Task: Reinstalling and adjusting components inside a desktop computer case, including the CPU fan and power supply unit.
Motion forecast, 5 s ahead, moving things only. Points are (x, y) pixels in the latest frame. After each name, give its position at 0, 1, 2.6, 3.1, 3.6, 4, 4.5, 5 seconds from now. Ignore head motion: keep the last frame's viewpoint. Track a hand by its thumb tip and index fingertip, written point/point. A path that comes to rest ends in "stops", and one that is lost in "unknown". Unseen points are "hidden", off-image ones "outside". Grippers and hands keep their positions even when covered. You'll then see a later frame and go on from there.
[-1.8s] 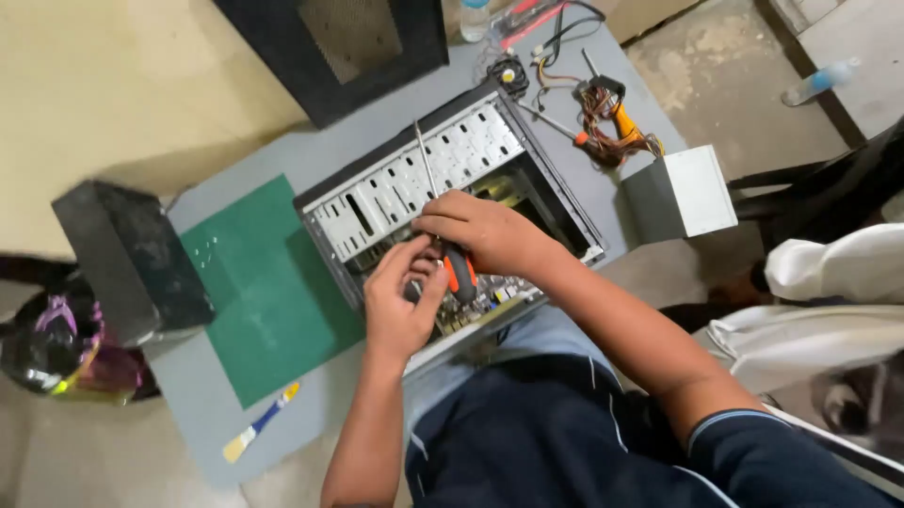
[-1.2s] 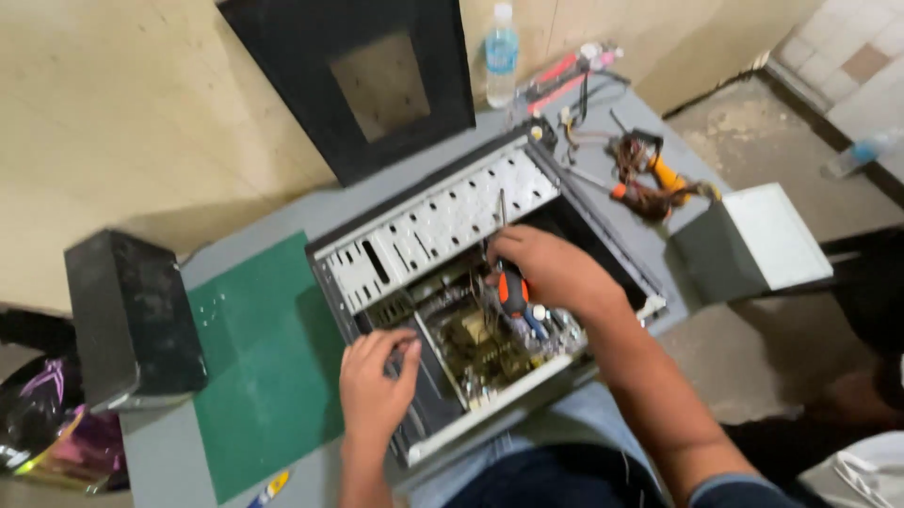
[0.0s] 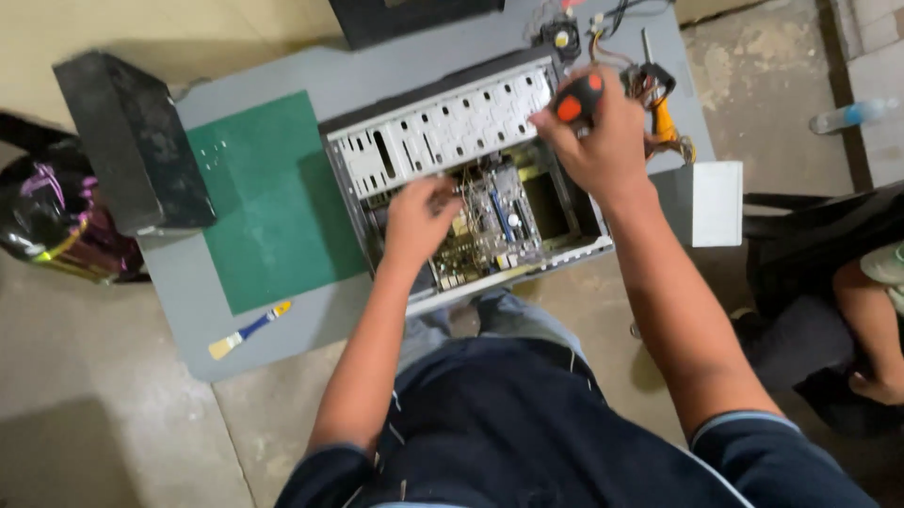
orange and black screwdriver: (576, 102) (528, 96) (518, 107) (522, 111) (525, 116) (519, 115) (519, 105) (521, 99)
left hand: (459, 200)/(457, 185) (503, 148)/(503, 141) (504, 143)/(503, 133) (515, 131)/(514, 142) (476, 153)/(486, 176) (481, 145)/(474, 159) (481, 148)/(483, 145) (486, 145)/(484, 147)
right hand: (531, 115)/(568, 91) (514, 79)/(534, 92) (485, 105)/(521, 104) unknown

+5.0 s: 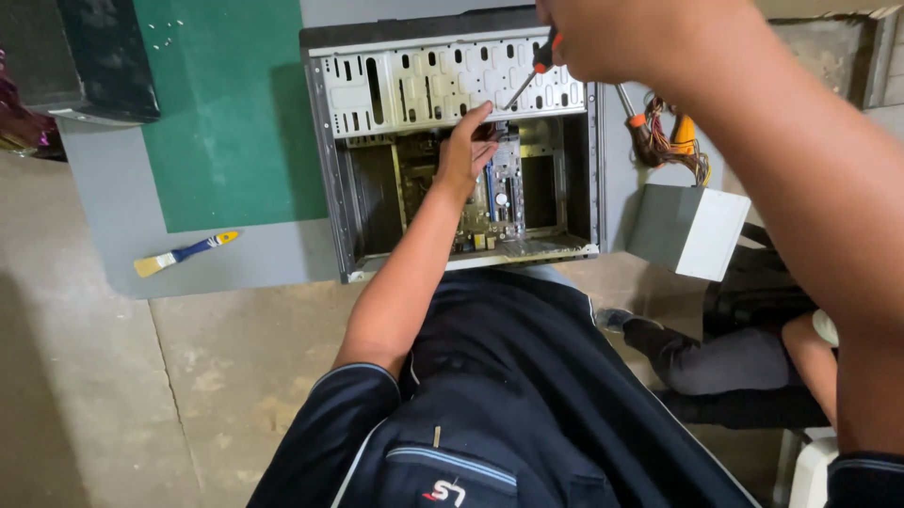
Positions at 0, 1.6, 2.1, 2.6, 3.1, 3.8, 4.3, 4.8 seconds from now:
orange and black screwdriver: (544, 59) hidden (632, 111) (640, 109) (630, 118) (641, 108) (590, 131) (339, 142)
left hand: (488, 103)/(485, 103) (502, 108)/(498, 111) (488, 103)/(499, 114) (485, 105)/(488, 106) (484, 99)/(483, 104) (429, 84)/(441, 101) (202, 215)/(209, 215) (227, 180)/(235, 179)

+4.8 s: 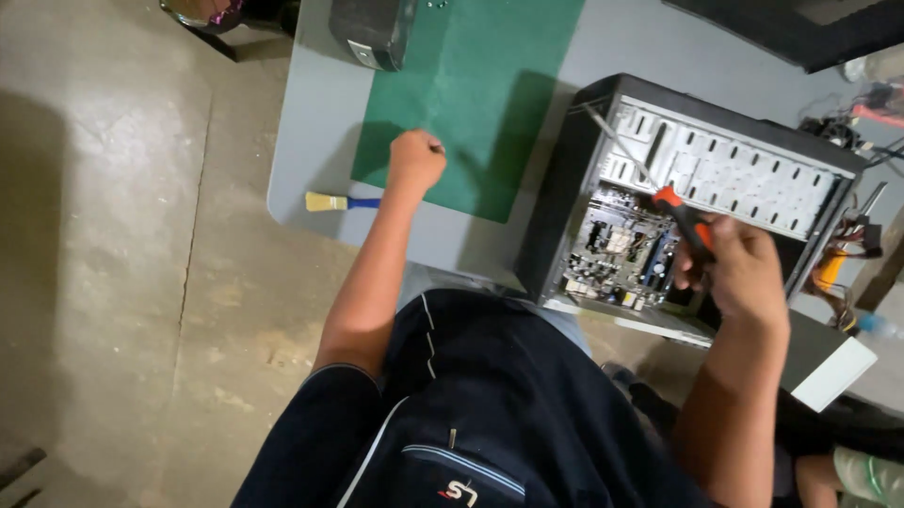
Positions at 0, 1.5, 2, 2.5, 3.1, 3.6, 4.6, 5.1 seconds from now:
orange and black screwdriver: (670, 202) (607, 244) (641, 261) (650, 263) (663, 283) (734, 313) (741, 317) (799, 315)
right hand: (722, 210)/(685, 241) (639, 262)/(615, 291) (676, 282)/(640, 299) (673, 294)/(656, 294) (669, 316)/(675, 306) (729, 343)/(749, 326) (728, 340)/(753, 329) (784, 341)/(808, 330)

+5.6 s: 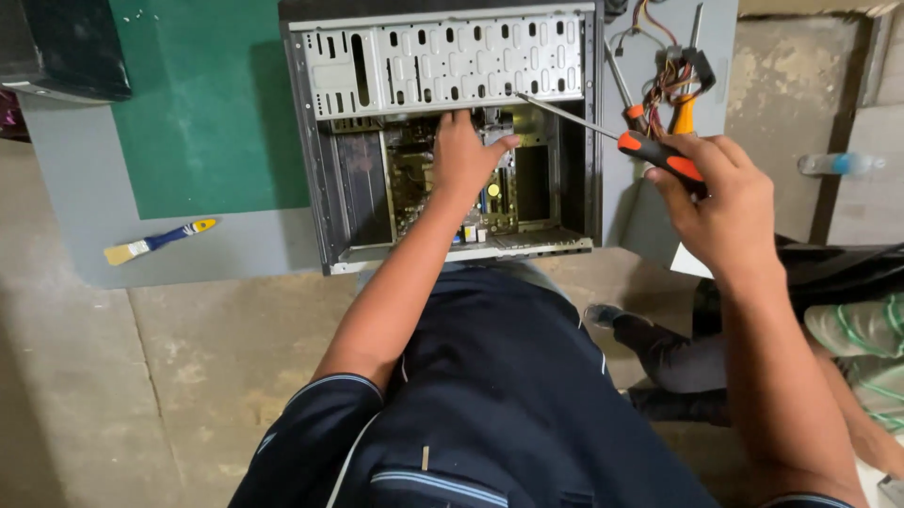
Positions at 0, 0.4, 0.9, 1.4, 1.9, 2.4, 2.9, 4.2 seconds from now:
orange and black screwdriver: (634, 144) (628, 113) (610, 97) (608, 88) (600, 83) (533, 55) (527, 47) (540, 28)
left hand: (519, 134)/(467, 112) (521, 118)/(489, 121) (518, 117)/(493, 121) (517, 113)/(491, 131) (517, 112)/(491, 132) (514, 115)/(491, 103) (516, 118)/(491, 106) (489, 120)/(472, 119)
right hand: (655, 168)/(668, 138) (653, 134)/(667, 98) (638, 114)/(645, 76) (639, 107)/(645, 64) (633, 94)/(640, 52) (581, 44)/(581, 28) (538, 52)/(571, 26) (580, 21)/(572, 0)

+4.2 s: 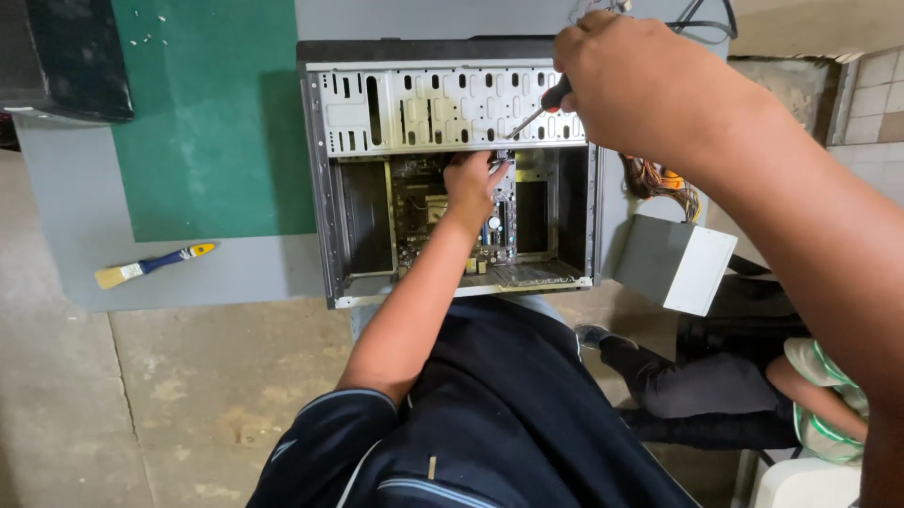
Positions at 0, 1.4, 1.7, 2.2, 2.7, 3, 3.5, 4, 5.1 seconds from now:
orange and black screwdriver: (554, 99) (559, 116) (551, 132) (572, 124) (552, 119) (563, 124) (572, 116) (558, 124) (545, 127)
left hand: (494, 165)/(476, 161) (492, 186)/(490, 155) (487, 156)/(465, 157) (487, 157)/(468, 154) (490, 150)/(469, 153) (471, 161)/(470, 156) (475, 174)/(474, 159) (483, 185)/(485, 155) (492, 142)/(477, 140)
right hand: (593, 97)/(585, 76) (615, 112)/(587, 116) (572, 119)/(584, 128) (609, 132)/(627, 141) (598, 125)/(590, 91) (566, 93)/(622, 98) (556, 70)/(620, 100) (523, 53)/(601, 90) (547, 124)/(589, 111)

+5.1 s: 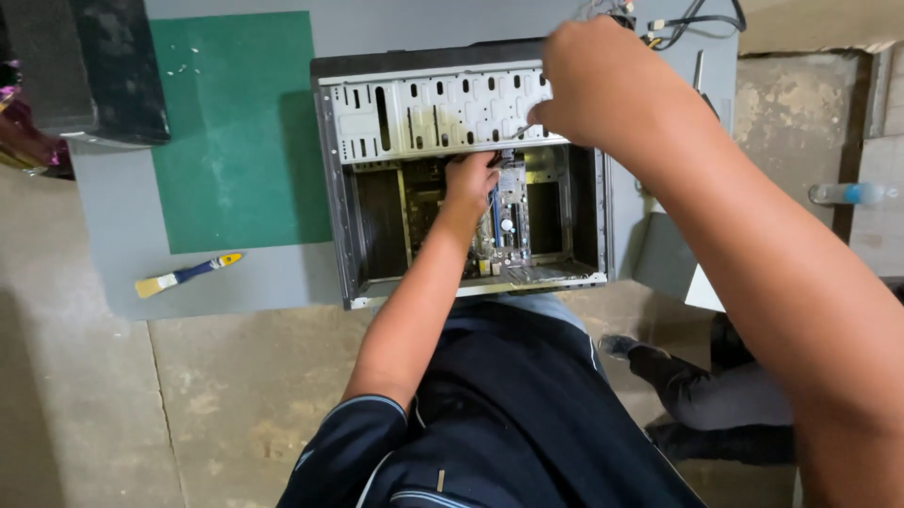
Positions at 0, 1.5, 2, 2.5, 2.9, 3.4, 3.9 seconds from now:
orange and black screwdriver: (534, 124) hidden hidden hidden (271, 359) (287, 333) (355, 317)
right hand: (535, 121)/(575, 106) (721, 448)/(710, 445) unknown

